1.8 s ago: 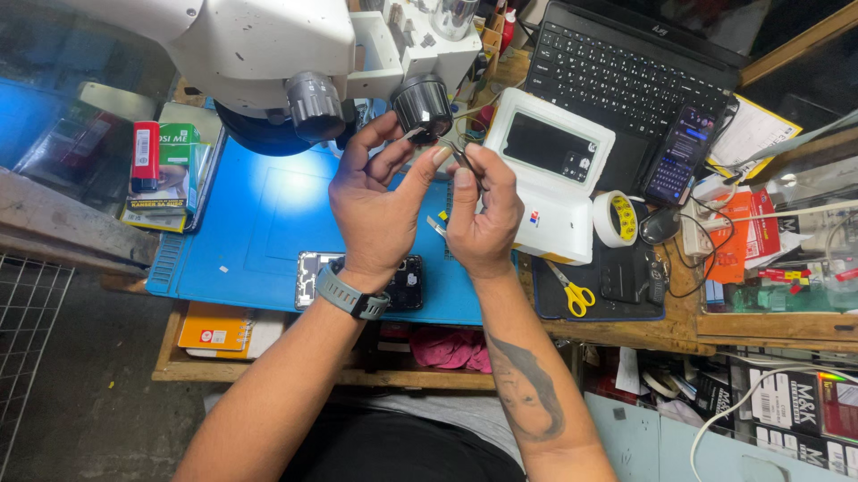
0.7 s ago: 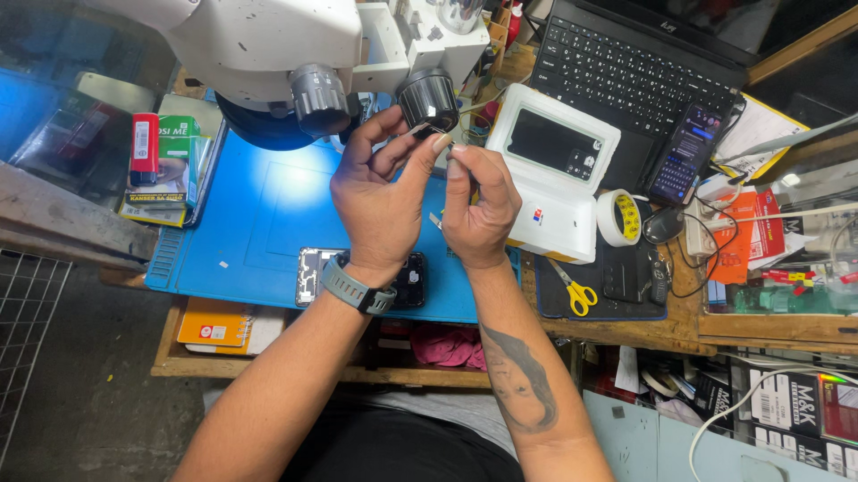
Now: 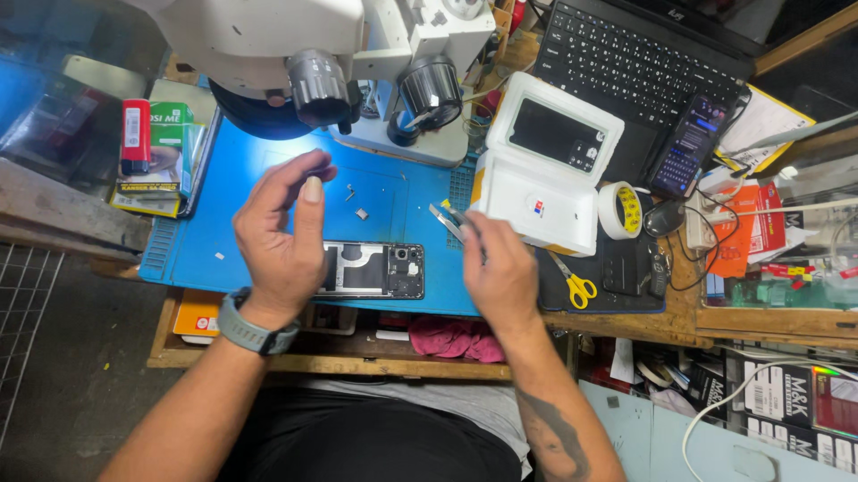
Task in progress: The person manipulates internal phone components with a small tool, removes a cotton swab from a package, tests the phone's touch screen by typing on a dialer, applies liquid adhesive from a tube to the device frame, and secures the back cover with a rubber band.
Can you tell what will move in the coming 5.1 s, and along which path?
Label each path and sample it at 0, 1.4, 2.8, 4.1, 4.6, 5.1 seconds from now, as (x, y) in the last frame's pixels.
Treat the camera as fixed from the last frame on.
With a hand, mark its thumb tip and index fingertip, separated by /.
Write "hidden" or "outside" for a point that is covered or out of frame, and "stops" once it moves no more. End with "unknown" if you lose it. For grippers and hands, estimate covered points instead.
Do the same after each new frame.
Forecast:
curved metal tweezers: (463, 221) (456, 233) (460, 233) (468, 272) stops
left hand: (317, 181)/(322, 155) (404, 233)/(403, 213) (406, 233)/(413, 211) (422, 272)/(425, 257) (418, 274)/(421, 259) (407, 269)/(420, 261)
right hand: (467, 231)/(471, 216) (448, 230)/(450, 219) (450, 228)/(452, 219) (459, 276)/(472, 264) (455, 281)/(469, 268) (450, 280)/(464, 265)

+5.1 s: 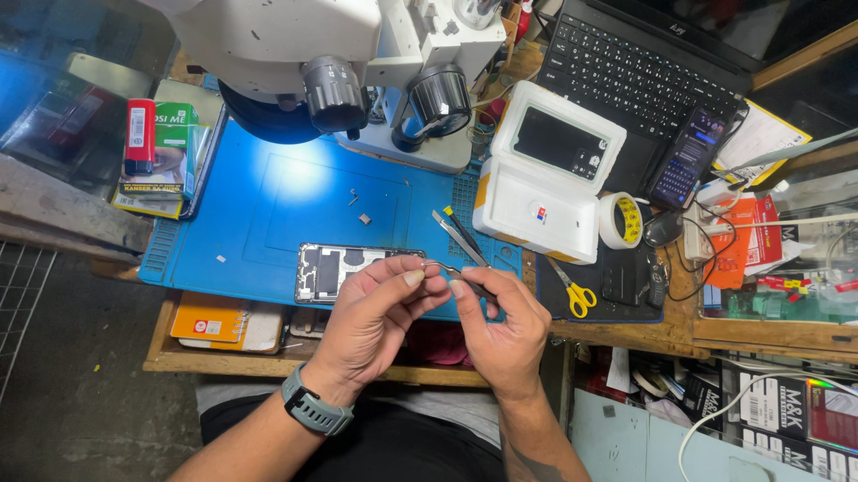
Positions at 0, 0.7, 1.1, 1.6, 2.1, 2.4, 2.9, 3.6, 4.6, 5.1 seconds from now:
curved metal tweezers: (469, 281) (467, 281) (466, 280) (465, 279) (464, 280) (464, 280) (464, 280) (463, 277) (458, 283) (450, 287)
left hand: (411, 273)/(424, 265) (408, 270)/(422, 266) (408, 270)/(422, 264) (406, 266)/(421, 265) (407, 266)/(420, 265) (407, 268)/(421, 264) (408, 267)/(421, 263) (406, 265)/(420, 262) (388, 305)/(391, 235) (387, 309)/(386, 250)
right hand: (454, 285)/(468, 270) (452, 286)/(465, 272) (453, 286)/(464, 272) (452, 284)/(466, 270) (453, 285)/(464, 271) (453, 285)/(464, 271) (452, 284)/(465, 272) (451, 283)/(462, 270) (448, 284)/(455, 273) (438, 284)/(443, 275)

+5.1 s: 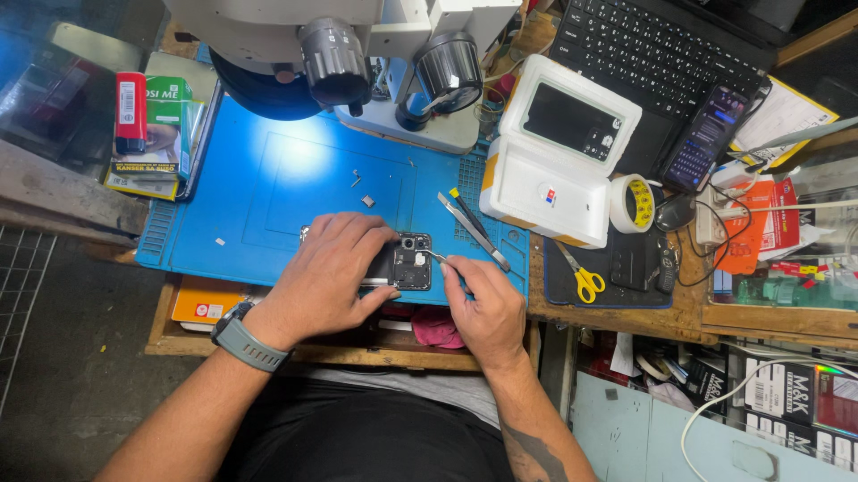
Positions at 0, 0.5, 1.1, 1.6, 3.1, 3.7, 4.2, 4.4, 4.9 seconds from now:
curved metal tweezers: (457, 270) (459, 269) (453, 277) (443, 275) (470, 267) (444, 276) stops
left hand: (392, 293)/(391, 232) (391, 291)/(390, 232) (392, 289)/(385, 238) (390, 289)/(376, 248) (392, 295)/(384, 259) (391, 293)/(373, 251) stops
right hand: (445, 267)/(450, 258) (449, 270)/(454, 259) (437, 272)/(443, 260) (429, 271)/(432, 260) (456, 263)/(464, 250) (431, 270)/(436, 259) stops

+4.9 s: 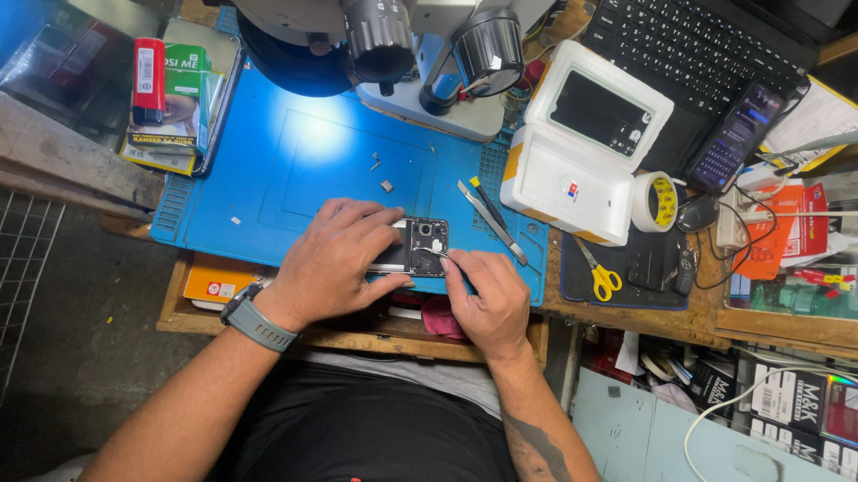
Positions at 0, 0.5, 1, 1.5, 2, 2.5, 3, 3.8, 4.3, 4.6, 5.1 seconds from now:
curved metal tweezers: (457, 266) (458, 266) (458, 266) (457, 267) (458, 267) (464, 264) (457, 268) (476, 255) (498, 251) stops
white hinged foam box: (586, 146) (586, 146) (586, 146) (586, 146) (586, 146) (586, 146) (586, 146) (586, 146) (589, 139) (597, 131) (593, 141)
pink cloth: (442, 319) (442, 319) (442, 319) (442, 319) (442, 319) (442, 319) (442, 319) (442, 319) (442, 319) (442, 319) (463, 324)
left hand: (408, 285)/(388, 243) (407, 284)/(411, 248) (406, 283)/(392, 236) (409, 283)/(398, 242) (409, 283)/(411, 247) (406, 283)/(403, 247) (405, 284)/(385, 247) (402, 284)/(390, 236) (384, 283)/(388, 207) (384, 286)/(390, 208) (387, 282)/(387, 198)
right hand: (446, 262)/(452, 253) (445, 261)/(452, 252) (446, 261)/(452, 254) (445, 262)/(451, 253) (443, 261)/(447, 251) (453, 259)/(459, 252) (444, 262)/(450, 252) (471, 255)/(474, 245) (556, 218)/(566, 205) (563, 213)/(572, 201) (454, 336)/(468, 314)

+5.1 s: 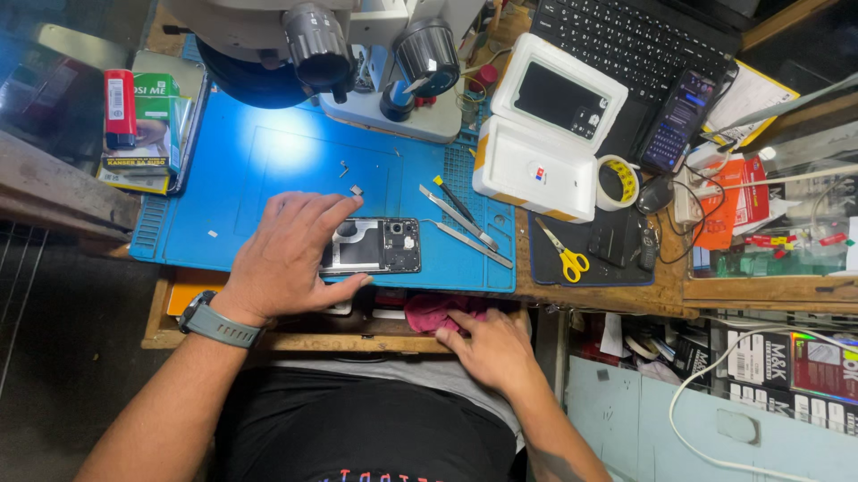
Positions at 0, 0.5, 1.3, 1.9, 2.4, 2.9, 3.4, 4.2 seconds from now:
pink cloth: (442, 313) (390, 312) (401, 313) (393, 315) stops
small wooden drawer: hidden hidden hidden (583, 309) (580, 335) (591, 337) stops
clear bag of cotton swabs: hidden hidden hidden hidden (581, 317) (576, 320) (582, 320) (621, 339)
left hand: (365, 278)/(357, 195) (361, 272)/(357, 192) (369, 268)/(364, 183) (369, 269)/(360, 184) (359, 271)/(349, 187) (361, 271)/(351, 189) (361, 270)/(352, 187) (364, 276)/(337, 184)
right hand: (438, 330)/(451, 309) (397, 353)/(387, 324) (451, 321)/(468, 314) (544, 322)/(580, 303) (549, 367)/(571, 352) (577, 331)/(597, 313) (578, 330)/(596, 333) (679, 337)/(673, 344)

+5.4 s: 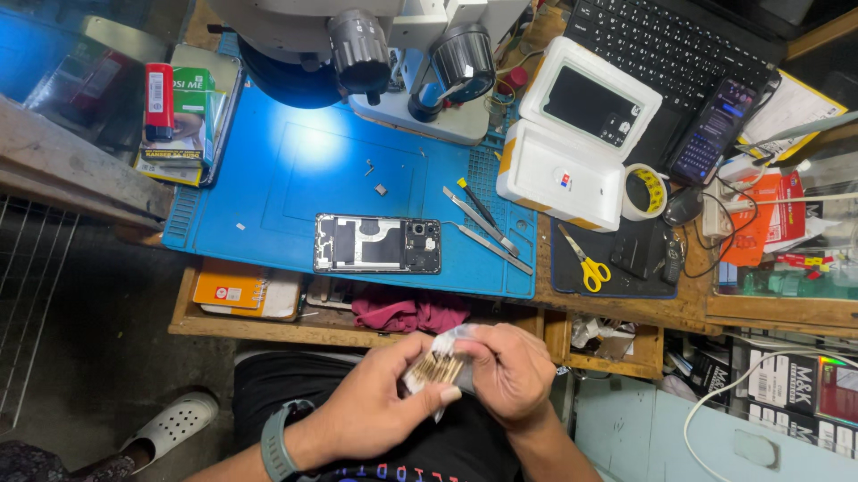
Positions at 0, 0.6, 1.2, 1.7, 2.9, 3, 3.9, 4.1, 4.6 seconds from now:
clear bag of cotton swabs: (437, 367) (443, 362) (439, 369) (433, 361) (265, 124) (261, 130) stops
single cotton swab: hidden hidden hidden (459, 358) (441, 228) (427, 230) (405, 248) (406, 239) (494, 225)
left hand: (453, 392)/(452, 363) (427, 381)/(447, 351) (431, 393)/(445, 355) (427, 383)/(444, 356) (297, 146)/(210, 83) (336, 188)/(279, 129) (368, 270)/(368, 190) (367, 272)/(370, 190) (365, 277)/(376, 194)
right hand: (466, 334)/(471, 323) (486, 360)/(467, 349) (459, 384)/(460, 364) (471, 361)/(479, 350) (444, 229)/(454, 203) (428, 231)/(435, 209) (402, 250)/(402, 234) (407, 244)/(405, 226) (500, 223)/(514, 207)

